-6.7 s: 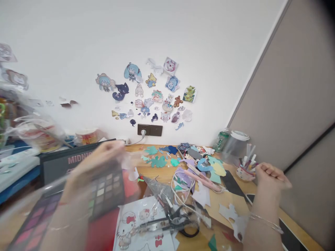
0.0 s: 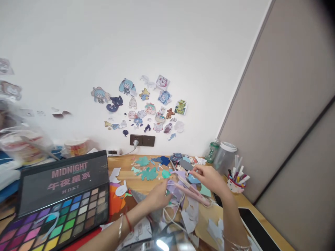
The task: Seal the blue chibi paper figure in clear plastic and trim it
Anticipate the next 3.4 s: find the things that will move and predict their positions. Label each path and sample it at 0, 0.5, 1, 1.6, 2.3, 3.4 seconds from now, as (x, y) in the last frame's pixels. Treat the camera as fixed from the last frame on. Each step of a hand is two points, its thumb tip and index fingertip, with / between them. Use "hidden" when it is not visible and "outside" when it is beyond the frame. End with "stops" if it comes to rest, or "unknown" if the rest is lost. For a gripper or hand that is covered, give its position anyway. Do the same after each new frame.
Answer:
clear plastic sheet: (175, 213) (189, 193) (168, 172) (135, 145) (140, 152) (151, 189)
left hand: (172, 195)/(172, 180) (181, 170)/(180, 173) (138, 150)/(135, 151) (97, 153)/(94, 154) (113, 149)/(116, 148) (140, 189)/(130, 174)
right hand: (191, 171)/(194, 177) (212, 165)/(215, 174) (208, 162)/(206, 160) (171, 172)/(167, 166) (170, 167)/(172, 168) (188, 179)/(177, 174)

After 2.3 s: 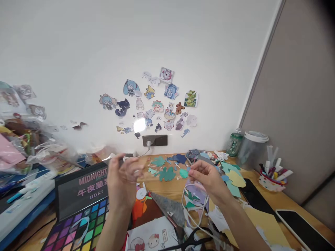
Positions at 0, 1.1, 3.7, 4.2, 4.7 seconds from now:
clear plastic sheet: (154, 153) (170, 189) (184, 217) outside outside
left hand: (123, 158)/(127, 155) (157, 199)/(145, 180) unknown
right hand: (188, 172)/(191, 172) (211, 183)/(196, 175) (270, 211)/(258, 196) outside/(238, 249) unknown

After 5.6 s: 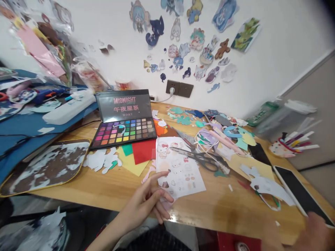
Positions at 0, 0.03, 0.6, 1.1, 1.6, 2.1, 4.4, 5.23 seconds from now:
clear plastic sheet: (183, 185) (182, 186) (170, 185) (168, 184) (170, 187) (169, 187) (189, 162) (189, 162)
left hand: (167, 188)/(167, 174) (165, 189)/(166, 174) (154, 173)/(159, 166) (156, 171)/(158, 164) (171, 187)/(177, 168) (161, 195)/(166, 171) unknown
right hand: (245, 202)/(286, 196) (245, 202)/(286, 196) (172, 189)/(170, 166) (187, 189)/(185, 169) (178, 191)/(179, 172) (179, 189)/(181, 168) (236, 103)/(234, 104) (231, 128)/(231, 126)

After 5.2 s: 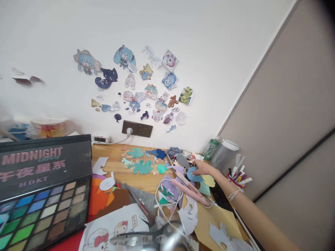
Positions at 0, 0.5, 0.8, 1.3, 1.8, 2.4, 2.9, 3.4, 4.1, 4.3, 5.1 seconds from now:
clear plastic sheet: (152, 234) (152, 234) (152, 234) outside outside outside outside outside outside outside outside
blue chibi paper figure: (194, 174) (196, 174) (196, 176) outside outside outside outside outside outside outside outside
right hand: (191, 168)/(191, 165) (195, 167)/(195, 164) (199, 171)/(201, 171) outside outside outside outside outside outside/(139, 239) outside/(143, 237) outside/(152, 245)

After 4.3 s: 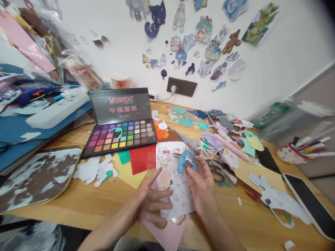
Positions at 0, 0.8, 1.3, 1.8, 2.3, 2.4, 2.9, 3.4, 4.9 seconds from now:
clear plastic sheet: (165, 195) (172, 214) (173, 215) (169, 214) (171, 199) (170, 192) (169, 185) (170, 185) (186, 183)
blue chibi paper figure: (187, 161) (195, 162) (195, 162) (198, 161) (192, 165) (184, 169) (174, 171) (173, 171) (249, 133)
left hand: (147, 180)/(159, 170) (164, 187)/(167, 176) (180, 224)/(175, 184) (184, 233)/(187, 207) (175, 200)/(173, 186) (175, 187)/(168, 170) (174, 170)/(169, 162) (174, 172)/(169, 163) (172, 169)/(169, 164)
right hand: (190, 166)/(196, 158) (197, 170)/(206, 160) (197, 171)/(206, 161) (202, 170)/(212, 161) (198, 172)/(204, 159) (190, 175)/(192, 160) (179, 179)/(179, 162) (188, 172)/(187, 161) (267, 133)/(268, 133)

